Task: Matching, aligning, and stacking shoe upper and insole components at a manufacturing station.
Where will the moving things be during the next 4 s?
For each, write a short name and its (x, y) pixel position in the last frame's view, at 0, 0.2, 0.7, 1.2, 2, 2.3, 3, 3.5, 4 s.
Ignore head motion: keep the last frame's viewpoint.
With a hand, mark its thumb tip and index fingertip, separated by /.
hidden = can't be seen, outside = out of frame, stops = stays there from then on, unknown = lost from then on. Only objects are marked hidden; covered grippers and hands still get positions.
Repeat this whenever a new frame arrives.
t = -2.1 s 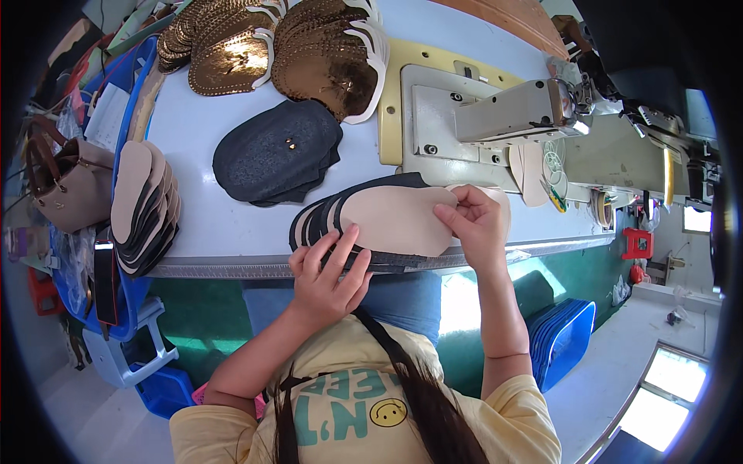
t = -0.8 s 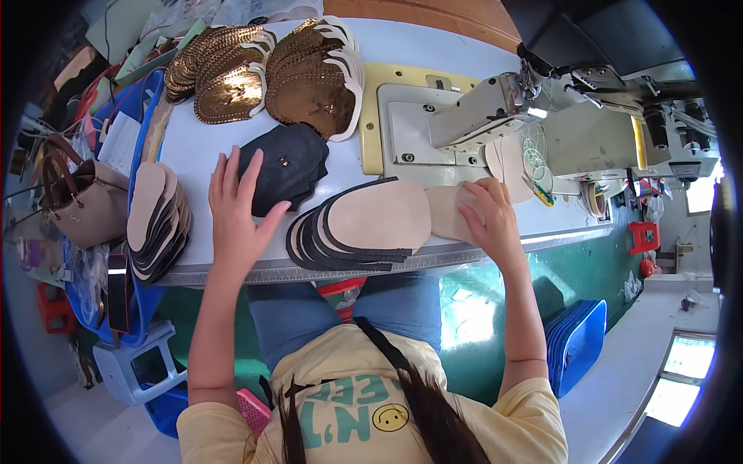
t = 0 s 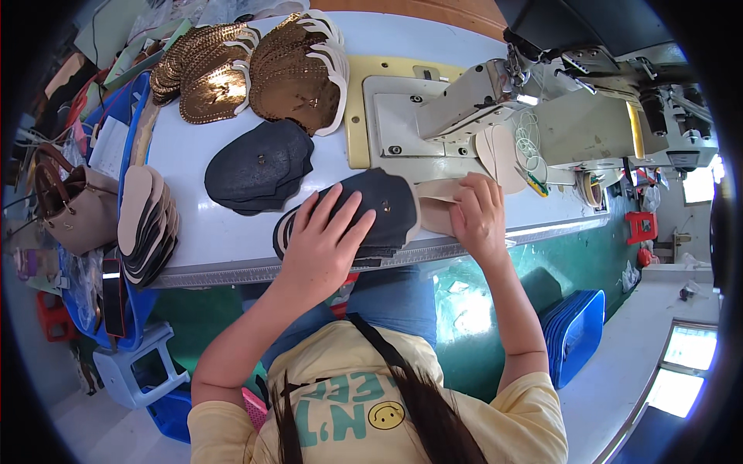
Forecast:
black leather piece with gold stud: (360, 210) (358, 210) (345, 185) stops
beige leather lining piece: (447, 201) (447, 202) (459, 210) (368, 215) stops
left hand: (352, 242)/(367, 215) (365, 260)/(364, 218) (341, 274)/(337, 250) (346, 275)/(343, 255) (341, 273)/(339, 255) (349, 274)/(336, 246) (248, 200)/(242, 159) (251, 204)/(244, 163) (238, 200)/(239, 178)
right hand: (449, 202)/(454, 188) (454, 202)/(468, 197) (495, 197)/(491, 183) (392, 192)/(383, 181) (404, 200)/(403, 174) (402, 199)/(405, 176) (469, 211)/(476, 189) (464, 205)/(476, 187) (463, 205)/(474, 184)

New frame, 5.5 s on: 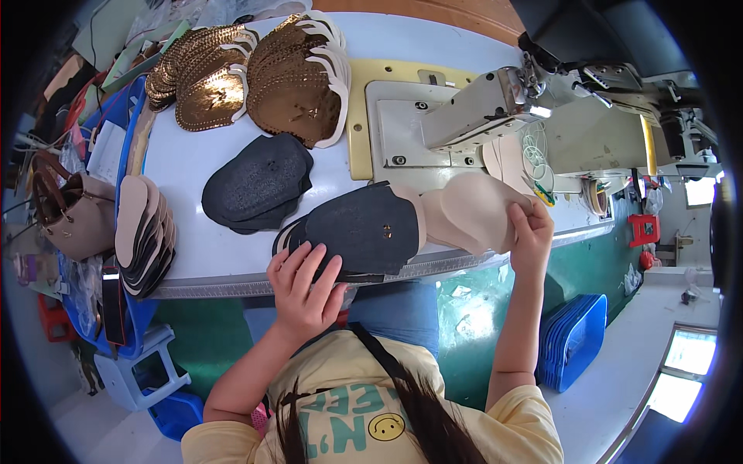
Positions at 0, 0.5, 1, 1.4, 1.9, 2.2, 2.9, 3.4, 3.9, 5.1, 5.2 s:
beige leather lining piece: (483, 210) (370, 233) (369, 234) (370, 232) (370, 228) (370, 228) (370, 228) hidden hidden hidden hidden
black leather piece with gold stud: (258, 177) (258, 177) (258, 177) (258, 177) (258, 177) (258, 177) (261, 173) (364, 232) (353, 195) stops
beige leather lining piece: (439, 223) (439, 223) (439, 223) (439, 223) (439, 223) (439, 223) (456, 217) (461, 216) (381, 234) (370, 227) (370, 227)
left hand: (339, 284)/(337, 260) (348, 282)/(346, 265) (347, 283)/(347, 267) (347, 282)/(337, 262) (363, 294)/(365, 261) (330, 294)/(341, 270) (244, 199)/(240, 175) (351, 282)/(359, 255) (338, 280)/(349, 264) (354, 280)/(355, 252) (355, 283)/(351, 251)
right hand: (510, 205)/(509, 198) (409, 212)/(406, 202) (407, 215)/(404, 205) (404, 221)/(409, 195) (364, 308)/(367, 244) (437, 261)/(444, 230) (467, 216)/(481, 203) (492, 209)/(488, 201) (411, 214)/(408, 203) (383, 260)/(387, 212) (359, 304)/(362, 232)

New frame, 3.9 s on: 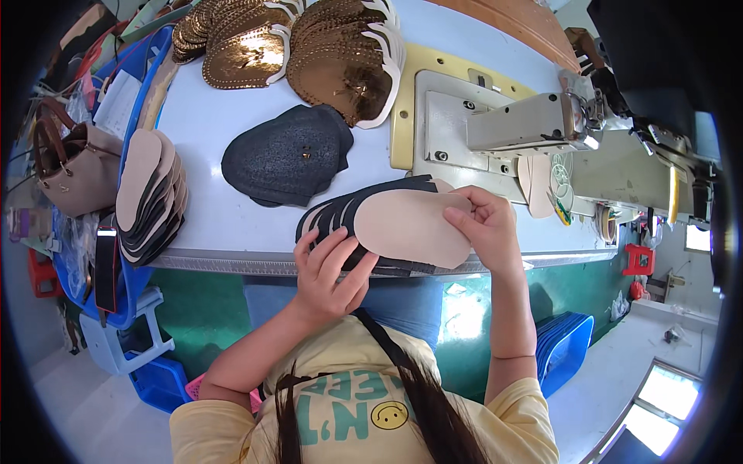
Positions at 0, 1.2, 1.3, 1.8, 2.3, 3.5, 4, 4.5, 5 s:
beige leather lining piece: (414, 227) (399, 217) (399, 217) (399, 217) (399, 217) hidden hidden hidden hidden
black leather piece with gold stud: (284, 154) (284, 154) (284, 154) (284, 154) (294, 150) (395, 179) stops
beige leather lining piece: hidden (492, 225) (492, 225) (492, 225) (487, 225) (424, 227) (412, 225) (411, 226) (407, 220)
left hand: (357, 267)/(374, 253) (373, 269)/(381, 241) (374, 272)/(377, 240) (278, 184)/(276, 140) (272, 185)/(270, 148) (361, 270)/(369, 250) stops
right hand: (443, 211)/(441, 199) (409, 253)/(425, 207) (375, 294)/(393, 222) (495, 216)/(500, 195) (500, 214)/(512, 213) (457, 215)/(458, 207) (447, 213)/(447, 204) (445, 212)/(444, 204) (439, 203)/(444, 205)

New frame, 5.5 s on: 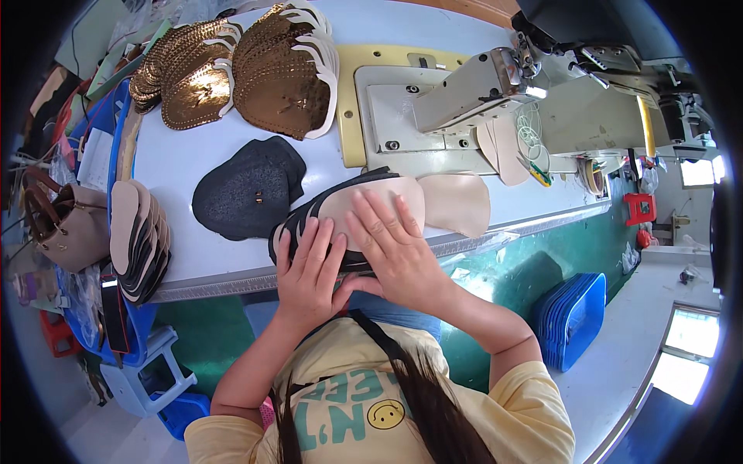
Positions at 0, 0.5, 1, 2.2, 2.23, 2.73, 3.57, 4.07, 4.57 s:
black leather piece with gold stud: (243, 193) (243, 193) (227, 195) (344, 178) stops
beige leather lining piece: (456, 203) (456, 203) (456, 203) (452, 197) (452, 197) (452, 198) (442, 200) (373, 216) (380, 215)
left hand: (351, 274)/(339, 235) (255, 235)/(239, 179) (232, 224)/(218, 201) (353, 263)/(353, 225) (352, 263)/(353, 225) unknown
right hand: (352, 279)/(347, 219) (464, 198)/(466, 175) (461, 193)/(470, 182) (479, 183)/(477, 169) (479, 183)/(476, 169) (472, 188)/(477, 181) (469, 187)/(470, 171) (391, 189)/(391, 180) (392, 189)/(392, 180)

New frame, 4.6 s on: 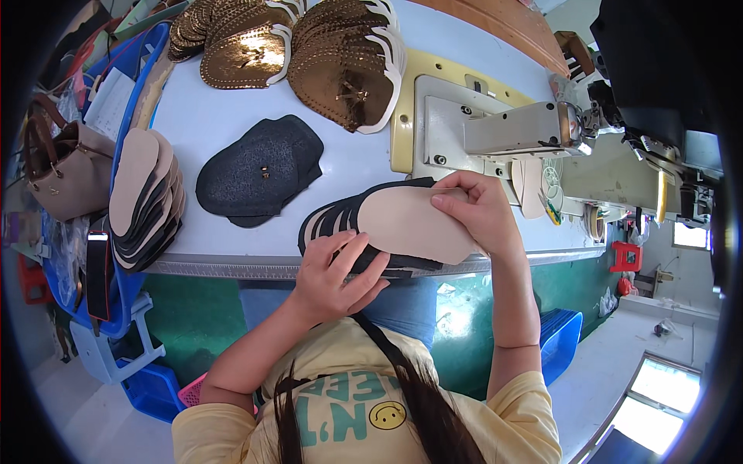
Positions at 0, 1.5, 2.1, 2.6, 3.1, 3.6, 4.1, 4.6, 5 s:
beige leather lining piece: (419, 224) (406, 217) (406, 217) (406, 217) (406, 217) hidden hidden hidden hidden
black leather piece with gold stud: (251, 173) (251, 173) (257, 167) (263, 165) (264, 149) (407, 219) (400, 177) stops
beige leather lining piece: hidden (480, 217) (479, 217) (476, 217) (484, 218) (499, 221) (423, 223) (416, 222) (414, 220)
left hand: (378, 276)/(385, 257) (263, 214)/(255, 162) (259, 205)/(252, 152) (262, 206)/(252, 147) (235, 184)/(238, 162) (388, 265)/(409, 230) (371, 273)/(379, 249) stops
right hand: (431, 201)/(431, 192) (492, 232)/(505, 203) (494, 216)/(506, 213) (500, 219)/(504, 221) (513, 224)/(513, 215) (525, 224)/(522, 218) (459, 215)/(459, 199) (450, 210)/(448, 195) (448, 207)/(450, 190)

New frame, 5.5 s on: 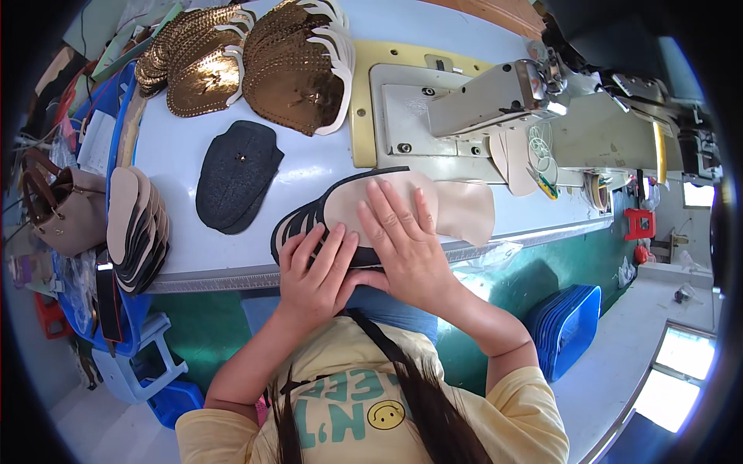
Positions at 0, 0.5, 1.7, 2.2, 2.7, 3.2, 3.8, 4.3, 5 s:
black leather piece with gold stud: (238, 173) (238, 173) (239, 166) (383, 199) (382, 202) (379, 215) (371, 183) stops
beige leather lining piece: (466, 210) (466, 210) (471, 217) (472, 219) (487, 209) (495, 201) (388, 223) (373, 224) (394, 217)
left hand: (353, 270)/(352, 236) (251, 197)/(231, 166) (216, 194)/(222, 156) (344, 231)/(398, 188) (395, 256)/(399, 197) (381, 276)/(376, 233) (368, 279)/(361, 257) (369, 279)/(360, 259) (366, 274)/(353, 255)
right hand: (360, 269)/(371, 200) (470, 214)/(480, 191) (465, 200)/(470, 178) (462, 199)/(467, 188) (499, 200)/(501, 194) (514, 194)/(512, 184) (431, 202)/(429, 183) (421, 204)/(419, 188) (426, 209)/(432, 178)

